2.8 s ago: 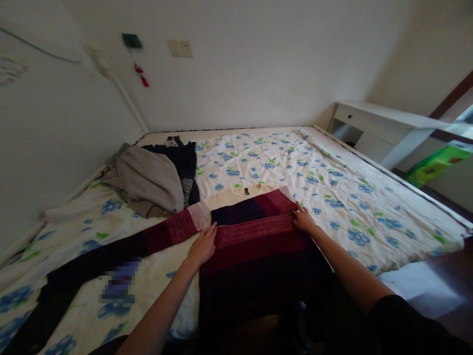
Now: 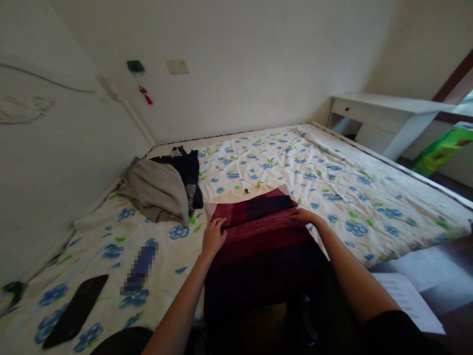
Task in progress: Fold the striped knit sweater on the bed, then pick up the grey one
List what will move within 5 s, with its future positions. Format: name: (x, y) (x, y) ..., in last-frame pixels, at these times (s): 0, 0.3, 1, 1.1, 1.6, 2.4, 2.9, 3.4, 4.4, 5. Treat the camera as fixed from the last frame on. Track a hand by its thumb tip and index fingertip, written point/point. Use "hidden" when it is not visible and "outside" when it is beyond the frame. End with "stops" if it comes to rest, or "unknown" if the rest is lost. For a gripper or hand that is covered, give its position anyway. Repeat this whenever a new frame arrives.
left hand: (224, 229)/(228, 219) (212, 230)/(210, 225) (213, 229)/(209, 224) (210, 229)/(209, 226) (209, 228)/(210, 229) (226, 212)/(224, 210) (221, 202)/(216, 201) (213, 205)/(212, 206) (198, 256)/(201, 249) (204, 255)/(199, 251)
right hand: (289, 219)/(290, 221) (291, 205)/(290, 202) (289, 203)/(292, 201) (291, 201)/(292, 199) (293, 202)/(294, 202) (290, 202)/(295, 196) (292, 202)/(295, 200) (285, 189)/(290, 190) (298, 220)/(301, 222) (300, 223)/(301, 217)

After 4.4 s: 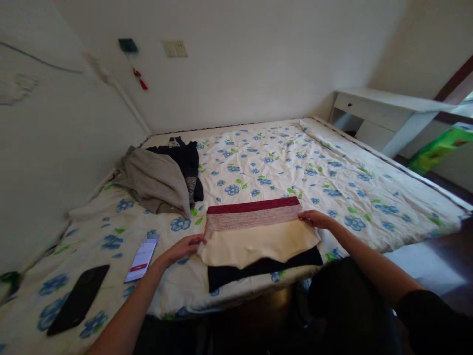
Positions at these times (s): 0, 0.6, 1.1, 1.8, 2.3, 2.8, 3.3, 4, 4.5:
left hand: (200, 248)/(203, 241) (206, 247)/(202, 243) (224, 269)/(230, 259) (233, 273)/(235, 270) (206, 223)/(203, 218) (216, 213)/(211, 209) (210, 216)/(205, 211) (215, 258)/(210, 254) (206, 237)/(204, 227)
right hand: (298, 215)/(301, 216) (300, 217)/(302, 212) (296, 246)/(288, 241) (291, 258)/(289, 257) (305, 206)/(307, 204) (292, 206)/(295, 208) (296, 205)/(299, 205) (299, 231)/(304, 229) (300, 225)/(305, 220)

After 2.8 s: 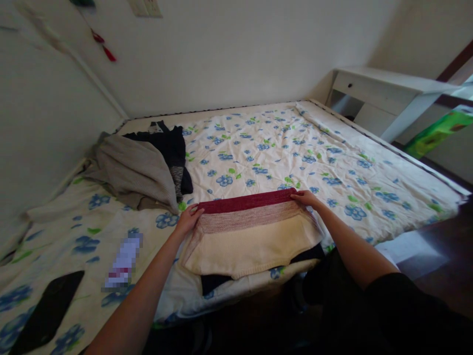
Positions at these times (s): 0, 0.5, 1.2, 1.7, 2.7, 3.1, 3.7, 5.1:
left hand: (206, 208)/(200, 204) (200, 212)/(193, 206) (205, 259)/(200, 255) (195, 236)/(193, 225) (201, 210)/(201, 209) (212, 215)/(212, 206) (217, 221)/(218, 210) (236, 215)/(234, 205)
right hand: (290, 197)/(293, 199) (293, 196)/(296, 195) (298, 224)/(303, 221) (298, 217)/(303, 211) (287, 193)/(285, 192) (289, 196)/(292, 189) (219, 220)/(218, 209) (287, 197)/(290, 190)

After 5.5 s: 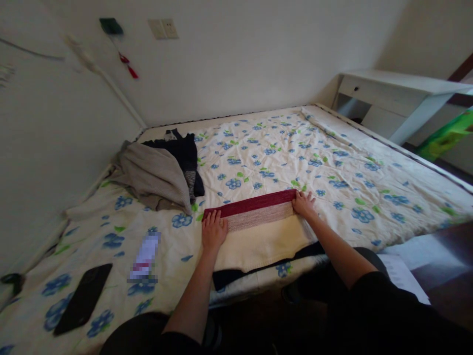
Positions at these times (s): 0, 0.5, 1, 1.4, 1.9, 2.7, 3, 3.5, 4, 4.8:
left hand: (224, 220)/(219, 211) (225, 220)/(220, 210) (224, 219)/(220, 210) (219, 251)/(218, 235) (217, 287)/(222, 282) (209, 280)/(203, 274) (210, 284)/(204, 275) (203, 282)/(198, 267) (209, 258)/(200, 259) (241, 275)/(243, 265)
right hand: (292, 199)/(295, 191) (237, 215)/(240, 201) (286, 201)/(291, 192) (295, 227)/(296, 208) (314, 247)/(315, 242) (317, 243)/(314, 226) (320, 243)/(316, 230) (311, 227)/(312, 226) (308, 223)/(311, 225) (293, 256)/(287, 250)

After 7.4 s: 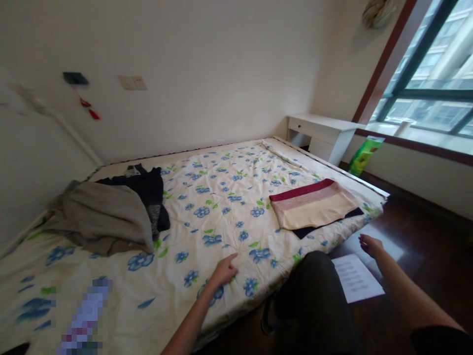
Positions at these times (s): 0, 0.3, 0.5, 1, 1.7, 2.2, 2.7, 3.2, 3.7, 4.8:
grey ribbed knit sweater: (102, 216) (102, 216) (102, 216) (100, 225) (96, 219) (230, 260) (223, 266) (208, 255) (222, 261) (208, 213)
left hand: (241, 271)/(240, 254) (197, 291)/(197, 286) (198, 293)/(190, 296) (162, 258)/(159, 258) (159, 205)/(161, 197) (205, 193)/(202, 193) (178, 269)/(180, 261) (111, 246)/(110, 241) (145, 251)/(148, 248) (51, 211)/(62, 205)

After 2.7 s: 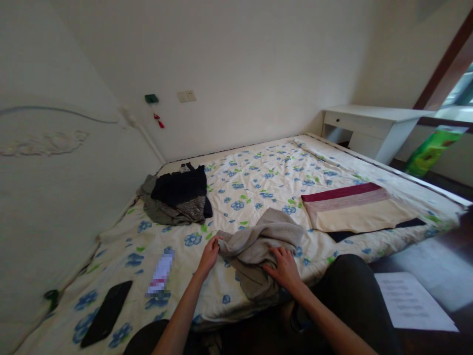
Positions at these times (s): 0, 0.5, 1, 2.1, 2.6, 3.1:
grey ribbed knit sweater: (260, 248) (249, 236) (259, 245) (246, 202) (245, 222) (244, 244)
left hand: (223, 245)/(224, 239) (182, 218)/(181, 214) (202, 225)/(203, 224) (149, 190)/(154, 186) unknown
right hand: (266, 267)/(268, 253) (305, 219)/(303, 220) (301, 200)/(303, 205) (321, 152)/(318, 151) unknown

